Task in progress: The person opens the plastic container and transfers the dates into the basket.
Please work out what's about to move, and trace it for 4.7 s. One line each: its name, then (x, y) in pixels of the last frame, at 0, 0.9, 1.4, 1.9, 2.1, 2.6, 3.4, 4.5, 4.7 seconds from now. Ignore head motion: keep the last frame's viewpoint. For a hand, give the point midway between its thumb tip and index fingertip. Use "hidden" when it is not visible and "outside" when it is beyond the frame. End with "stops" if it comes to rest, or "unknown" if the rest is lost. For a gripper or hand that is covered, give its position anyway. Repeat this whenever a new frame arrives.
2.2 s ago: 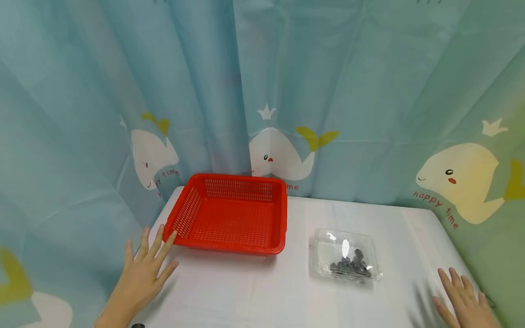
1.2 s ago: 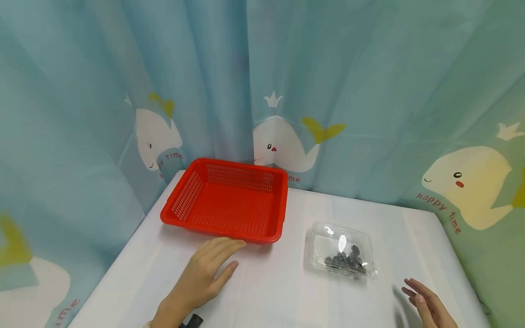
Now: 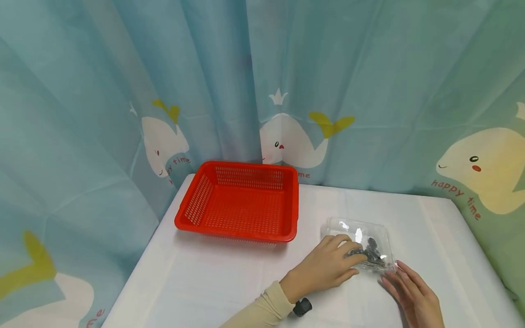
left hand: (363, 266) (381, 265) (382, 263) (386, 267) (388, 268) (387, 271) (387, 269) (382, 267) (371, 261)
right hand: (401, 270) (393, 264) (389, 265) stops

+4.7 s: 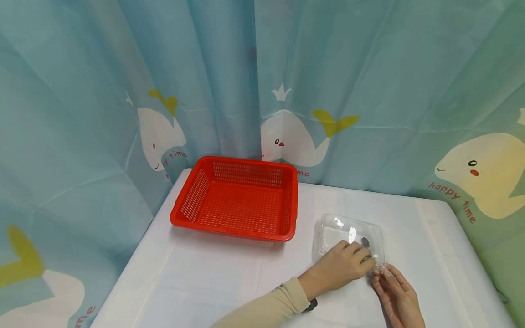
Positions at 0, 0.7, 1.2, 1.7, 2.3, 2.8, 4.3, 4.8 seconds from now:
left hand: (369, 262) (337, 255) (324, 253) (321, 250) (324, 251) (326, 247) (336, 227) (336, 208)

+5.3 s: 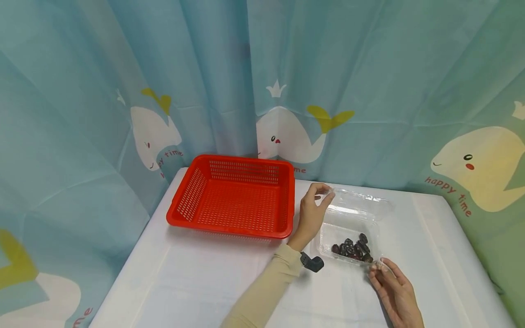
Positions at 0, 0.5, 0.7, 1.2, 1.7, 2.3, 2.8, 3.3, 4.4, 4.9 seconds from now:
left hand: (332, 191) (330, 190) (329, 192) (324, 195) (320, 199) (319, 201) (328, 210) (347, 234) (347, 242) (349, 246)

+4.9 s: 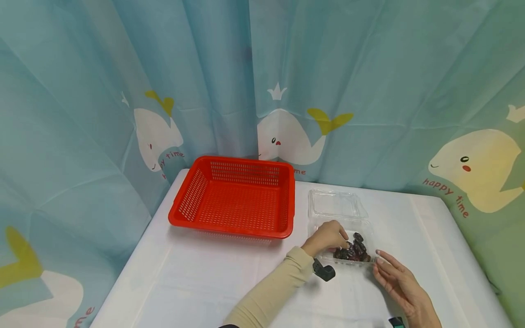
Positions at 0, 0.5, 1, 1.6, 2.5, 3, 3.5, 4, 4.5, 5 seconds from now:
dark date: (337, 253) (337, 253) (339, 251) (352, 227) (314, 195) (287, 183) (271, 180) (266, 185) (264, 187) (261, 188)
left hand: (348, 246) (344, 252) (345, 248) (359, 229) (312, 190) (282, 179) (265, 179) (266, 183) (262, 186) (259, 187)

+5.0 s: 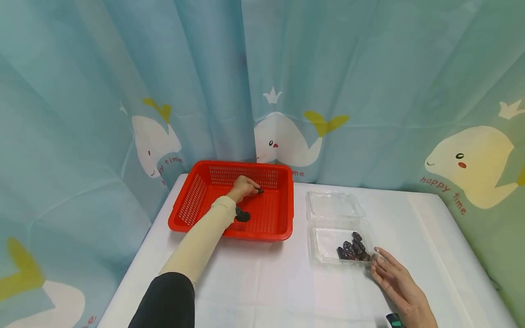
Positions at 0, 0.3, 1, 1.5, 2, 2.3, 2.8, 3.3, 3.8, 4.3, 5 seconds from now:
left hand: (258, 190) (256, 191) (255, 190) (268, 187) (286, 193) (299, 199) (321, 217) (343, 235) (350, 244) (354, 246) (352, 251)

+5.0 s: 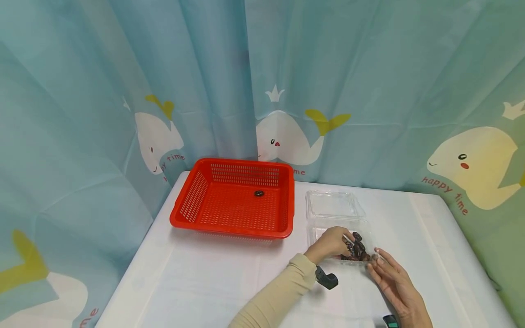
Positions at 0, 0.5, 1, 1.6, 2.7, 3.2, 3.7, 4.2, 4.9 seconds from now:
dark date: (344, 255) (343, 252) (341, 244) (344, 236) (331, 215) (310, 201) (286, 189) (264, 181) (245, 185)
left hand: (352, 250) (350, 247) (348, 239) (351, 232) (335, 210) (312, 196) (285, 183) (262, 176) (244, 180)

